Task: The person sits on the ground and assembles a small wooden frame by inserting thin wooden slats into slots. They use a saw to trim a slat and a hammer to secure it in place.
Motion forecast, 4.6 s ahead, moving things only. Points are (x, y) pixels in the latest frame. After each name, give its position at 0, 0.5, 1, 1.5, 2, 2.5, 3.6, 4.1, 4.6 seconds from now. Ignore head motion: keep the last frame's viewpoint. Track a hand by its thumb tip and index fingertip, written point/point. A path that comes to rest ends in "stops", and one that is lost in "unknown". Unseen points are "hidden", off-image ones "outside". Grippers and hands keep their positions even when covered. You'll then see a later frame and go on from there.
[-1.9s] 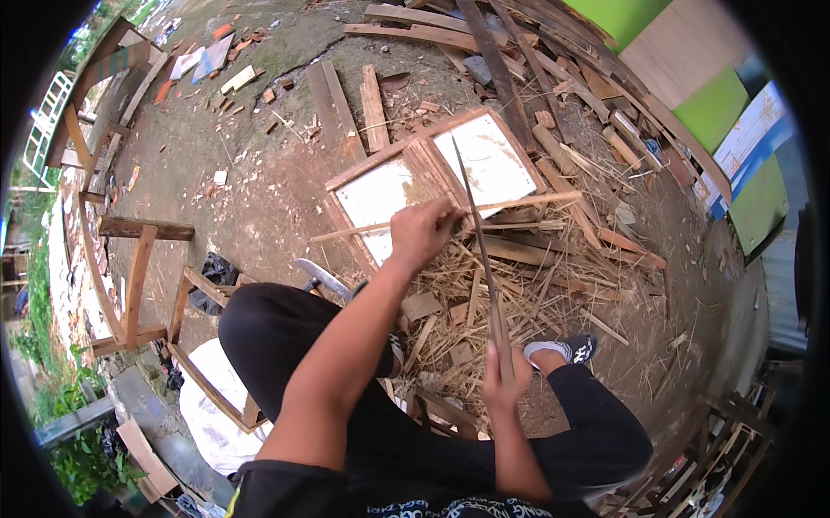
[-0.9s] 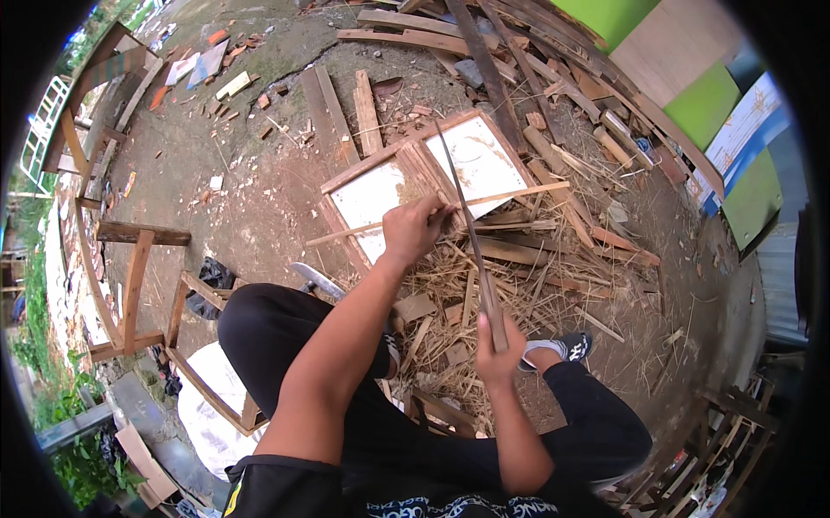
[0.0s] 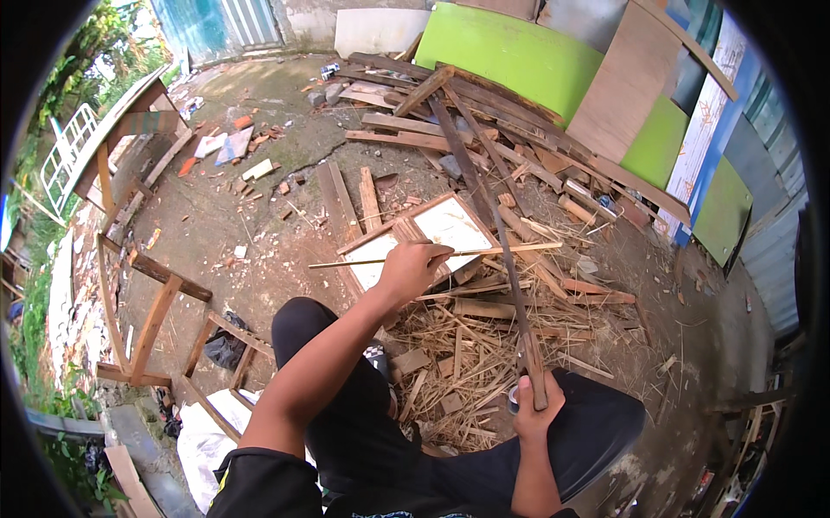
hand saw with wooden handle: (517, 298) (498, 301) (462, 301) (460, 303) (465, 338) (465, 336) (461, 319) (460, 309) (577, 293)
long thin wooden slat: (386, 260) (390, 272) (384, 284) (383, 287) (387, 290) (384, 295) (385, 298) (383, 293) (383, 286)
left hand: (443, 259)/(447, 251) (442, 262)/(441, 256) (435, 271)/(435, 260) (436, 270)/(426, 266) (432, 260)/(423, 279) (439, 280)/(429, 289) (438, 277)/(426, 288) (439, 276)/(426, 286) (443, 266)/(426, 278)
right hand: (521, 376)/(524, 382) (502, 381)/(504, 386) (477, 366)/(474, 375) (479, 370)/(473, 382) (472, 385)/(465, 397) (482, 402)/(471, 416) (483, 389)/(476, 405) (486, 366)/(478, 388) (588, 344)/(567, 359)

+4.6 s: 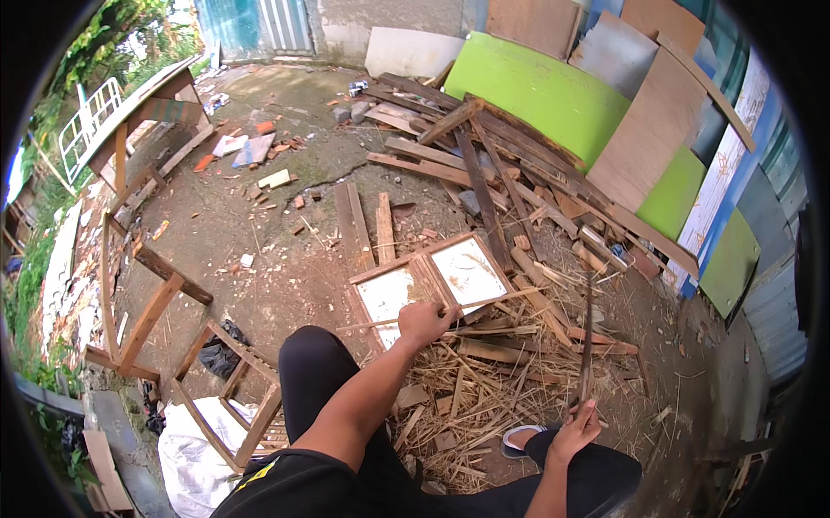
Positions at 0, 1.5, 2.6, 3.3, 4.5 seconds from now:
hand saw with wooden handle: (587, 347) (505, 388) stops
long thin wooden slat: (396, 320) (492, 312) (533, 288) (534, 297) (490, 267)
short wooden slat offcut: hidden hidden (604, 294) (601, 300) (609, 325)
left hand: (459, 307)/(439, 316) (544, 305)/(523, 312) (553, 280)/(548, 293) (551, 305)/(542, 295) (493, 263)/(500, 275)
right hand: (593, 400)/(571, 413) (576, 290)/(567, 291) (585, 271)/(573, 276) (576, 281)/(577, 276) (571, 308)/(567, 307)

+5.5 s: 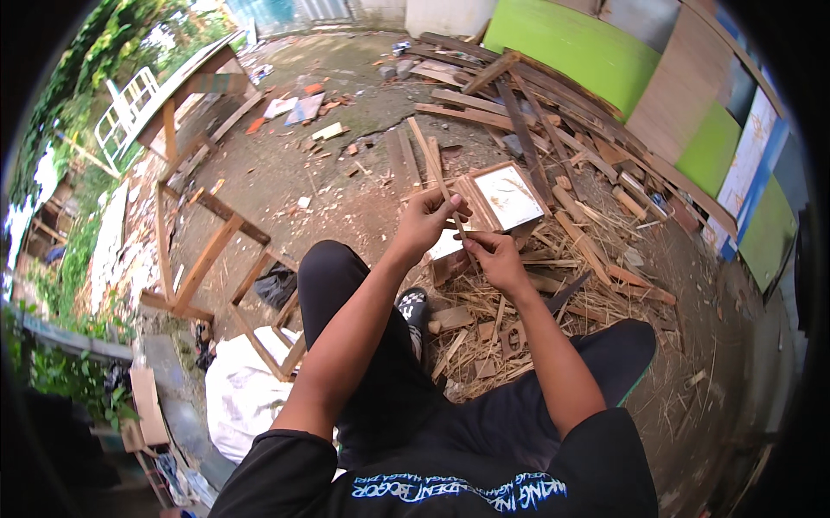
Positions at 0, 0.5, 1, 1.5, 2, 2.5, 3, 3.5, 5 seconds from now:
long thin wooden slat: (446, 194) (355, 203) (325, 215) (323, 212) (319, 194) (327, 162) (367, 166) (374, 165) (322, 188)
machete with curved wooden handle: (389, 286) (389, 286) (395, 299) (396, 305) (388, 304) (409, 104) (330, 170) (301, 182) (415, 101)
left hand: (458, 195)/(465, 200) (357, 228)/(371, 224) (336, 245)/(329, 225) (337, 233)/(335, 222) (337, 218)/(334, 201) (337, 202)/(349, 187) (365, 211)/(381, 205) (367, 221)/(377, 207) (325, 230)/(340, 232)
right hand: (464, 240)/(455, 241) (414, 285)/(418, 292) (424, 343)/(429, 333) (433, 348)/(432, 343) (409, 303)/(416, 314) (478, 196)/(476, 197) (430, 212)/(437, 220) (387, 225)/(403, 214) (459, 136)/(452, 157)

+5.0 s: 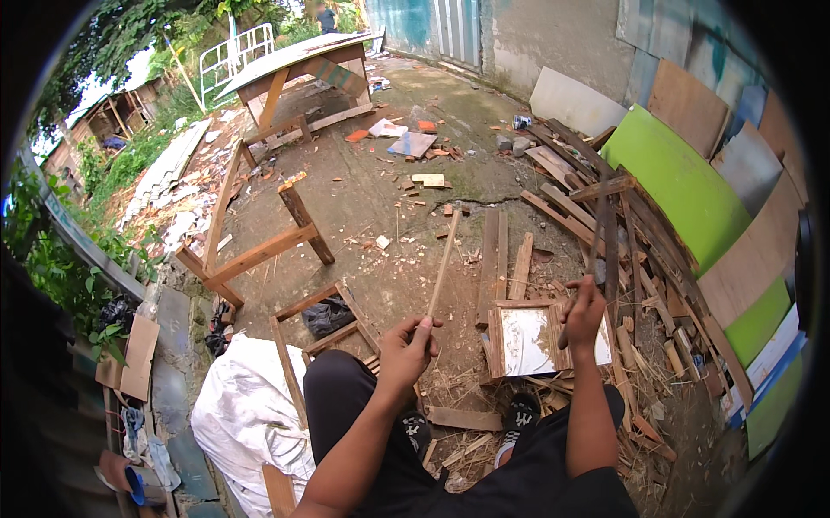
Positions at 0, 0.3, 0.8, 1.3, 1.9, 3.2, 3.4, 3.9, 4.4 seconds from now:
long thin wooden slat: (442, 272) (444, 279) (452, 299) (483, 295) (481, 307) (463, 304) (455, 313) (427, 333) (375, 380)
machete with curved wooden handle: (594, 253) (450, 283) (425, 308) (438, 320) (463, 305) (436, 329) (429, 338) (403, 363) (362, 408)
left hand: (430, 319)/(442, 325) (433, 324)/(442, 324) (431, 347)/(437, 331) (456, 348)/(464, 334) (452, 354)/(460, 340) (439, 350)/(444, 338) (434, 357)/(439, 343) (409, 375)/(415, 362) (375, 427)/(376, 411)
right hand: (587, 277)/(568, 288) (482, 326)/(482, 292) (479, 343)/(458, 321) (495, 351)/(479, 332) (517, 339)/(506, 316) (485, 364)/(479, 337) (486, 363)/(477, 337) (466, 370)/(453, 350) (411, 406)/(392, 392)

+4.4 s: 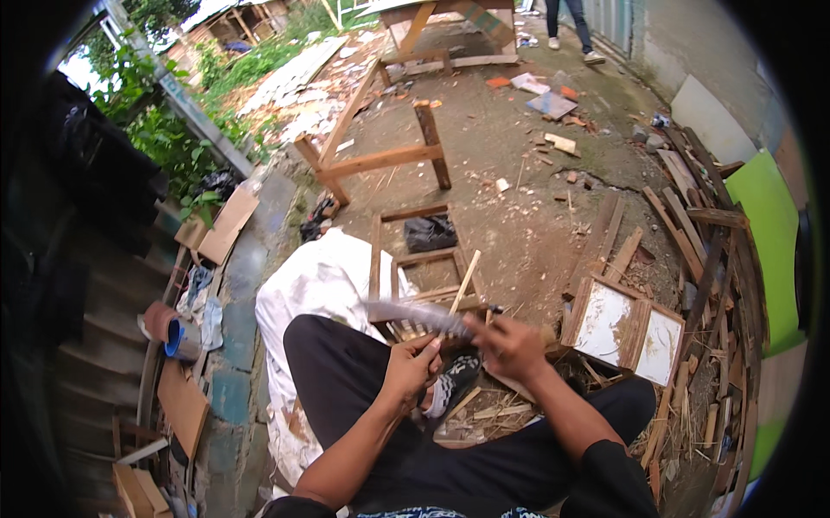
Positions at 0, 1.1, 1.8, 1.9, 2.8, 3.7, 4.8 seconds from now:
long thin wooden slat: (458, 298) (404, 367) (408, 315) (405, 303) (405, 296) (422, 290) (415, 294)
machete with curved wooden handle: (434, 319) (509, 260) (568, 257) (566, 255) (514, 270) (499, 275) (499, 278)
left hand: (439, 342)/(445, 329) (419, 372)/(430, 358) (383, 327)/(388, 323) (376, 305)/(383, 302) (375, 306)/(371, 306) stops
right hand: (481, 335)/(470, 312) (487, 282)/(487, 294) (537, 268)/(540, 267) (531, 275)/(535, 273) (492, 292)/(493, 292) (486, 298)/(488, 302) (487, 296)/(490, 308)

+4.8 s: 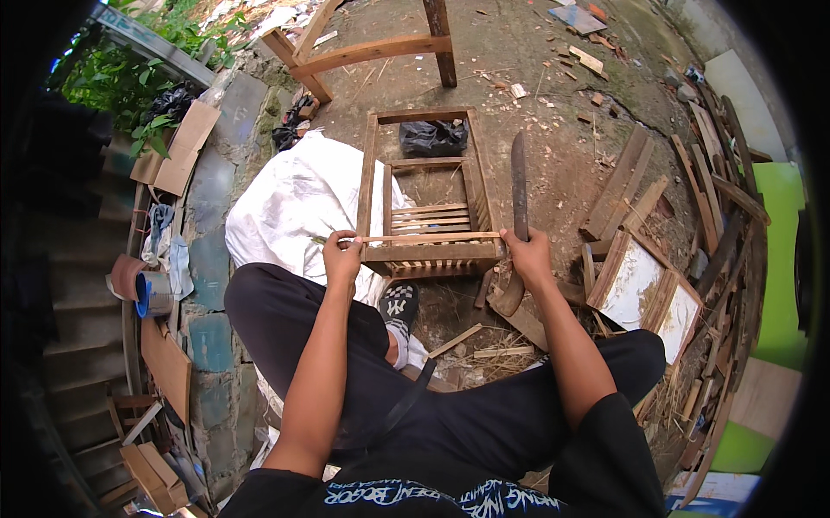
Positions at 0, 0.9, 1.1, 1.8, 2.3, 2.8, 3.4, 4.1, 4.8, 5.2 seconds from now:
long thin wooden slat: (425, 237) (445, 252) (445, 252) hidden hidden hidden hidden hidden hidden hidden
machete with curved wooden handle: (520, 207) (528, 277) (528, 272) (523, 275) (523, 275) (523, 275) (523, 275) (523, 275) hidden hidden
left hand: (360, 238)/(356, 235) (359, 230)/(346, 223) (396, 235)/(386, 223) (501, 289)/(508, 279) (612, 369)/(610, 361) (579, 385)/(573, 375) (527, 409)/(534, 396) (534, 419)/(536, 407) (542, 404)/(562, 406) (545, 393)/(576, 383)
right hand: (504, 229)/(506, 242) (519, 299)/(527, 301) (520, 284)/(529, 283) (558, 314)/(562, 307) (599, 403)/(598, 401) (538, 451)/(537, 449) (521, 417)/(521, 414) (538, 423)/(538, 419) (548, 413)/(562, 409) (526, 409)/(533, 407)

